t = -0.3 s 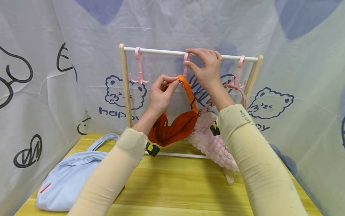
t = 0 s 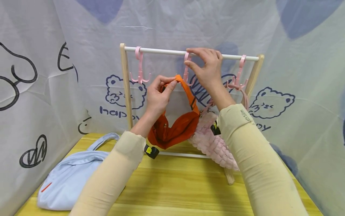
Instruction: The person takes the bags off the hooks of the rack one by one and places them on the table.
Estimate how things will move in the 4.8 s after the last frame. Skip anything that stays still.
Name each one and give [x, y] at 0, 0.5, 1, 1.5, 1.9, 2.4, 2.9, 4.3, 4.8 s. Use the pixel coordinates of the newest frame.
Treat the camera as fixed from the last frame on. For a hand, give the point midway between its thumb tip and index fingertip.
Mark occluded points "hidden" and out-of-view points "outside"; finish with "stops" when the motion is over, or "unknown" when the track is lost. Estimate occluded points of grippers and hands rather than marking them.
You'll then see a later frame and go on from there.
orange waist bag: [172, 133] [174, 144] [172, 149] [172, 150] [170, 150] [170, 151] [168, 150] [170, 152] [170, 155]
left hand: [174, 82] [163, 89] [159, 96] [155, 101] [154, 104] [154, 107] [151, 105] [154, 106] [155, 107]
right hand: [184, 59] [184, 59] [184, 59] [185, 58] [185, 58] [185, 58] [190, 71] [187, 130] [186, 136]

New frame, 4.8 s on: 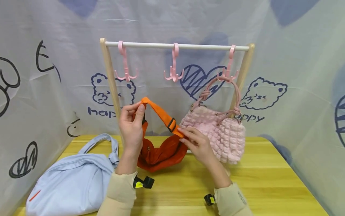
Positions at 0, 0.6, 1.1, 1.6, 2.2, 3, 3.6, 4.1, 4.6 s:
orange waist bag: [162, 154] [160, 156] [162, 156] [164, 155] [171, 159] [176, 151] [175, 149] [174, 155] [169, 169]
left hand: [143, 105] [141, 106] [144, 110] [149, 119] [149, 129] [148, 140] [145, 137] [142, 138] [139, 147]
right hand: [179, 134] [181, 133] [190, 129] [194, 126] [196, 124] [207, 119] [211, 120] [210, 130] [202, 146]

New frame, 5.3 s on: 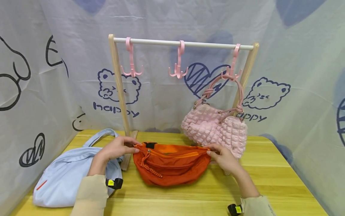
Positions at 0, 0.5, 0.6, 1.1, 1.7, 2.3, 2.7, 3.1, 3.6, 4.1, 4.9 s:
orange waist bag: [171, 167] [171, 169] [171, 169] [171, 171] [171, 172] [175, 174] stops
left hand: [141, 146] [142, 149] [142, 150] [141, 153] [141, 155] [145, 144] [149, 135] [159, 122] [177, 103] [194, 87] [217, 74]
right hand: [202, 148] [201, 151] [201, 151] [201, 153] [201, 154] [199, 150] [203, 143] [212, 128] [229, 99] [238, 66] [231, 51]

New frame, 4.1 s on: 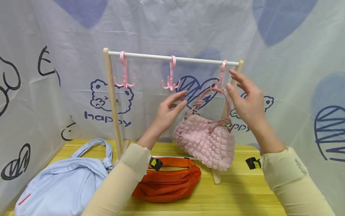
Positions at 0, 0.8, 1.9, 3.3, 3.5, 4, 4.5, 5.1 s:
left hand: [184, 98] [206, 86] [210, 93] [210, 86] [211, 84] [212, 81] [215, 82] [217, 82]
right hand: [224, 79] [218, 65] stops

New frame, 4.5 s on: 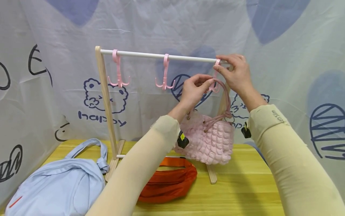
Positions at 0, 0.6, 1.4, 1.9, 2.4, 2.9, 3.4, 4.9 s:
pink quilted handbag: [205, 138] [206, 138] [196, 137] [194, 139] [192, 139] [189, 143] [188, 145] [191, 150]
left hand: [210, 81] [211, 81] [202, 77] [198, 78] [195, 79] [192, 83] [189, 84] [172, 98]
right hand: [212, 64] [212, 64] [214, 63] [219, 70] [220, 88] [212, 110] [208, 123] [213, 121]

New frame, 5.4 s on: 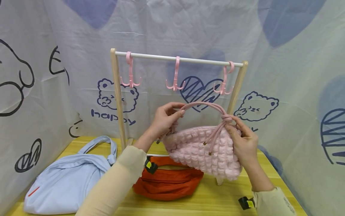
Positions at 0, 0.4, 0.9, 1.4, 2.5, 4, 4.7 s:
pink quilted handbag: [204, 151] [206, 149] [208, 149] [206, 152] [213, 161] [256, 180] [264, 187]
left hand: [183, 109] [177, 117] [174, 128] [175, 128] [188, 128] [226, 146] [234, 158]
right hand: [224, 120] [228, 119] [232, 117] [234, 120] [243, 129] [270, 140] [267, 147]

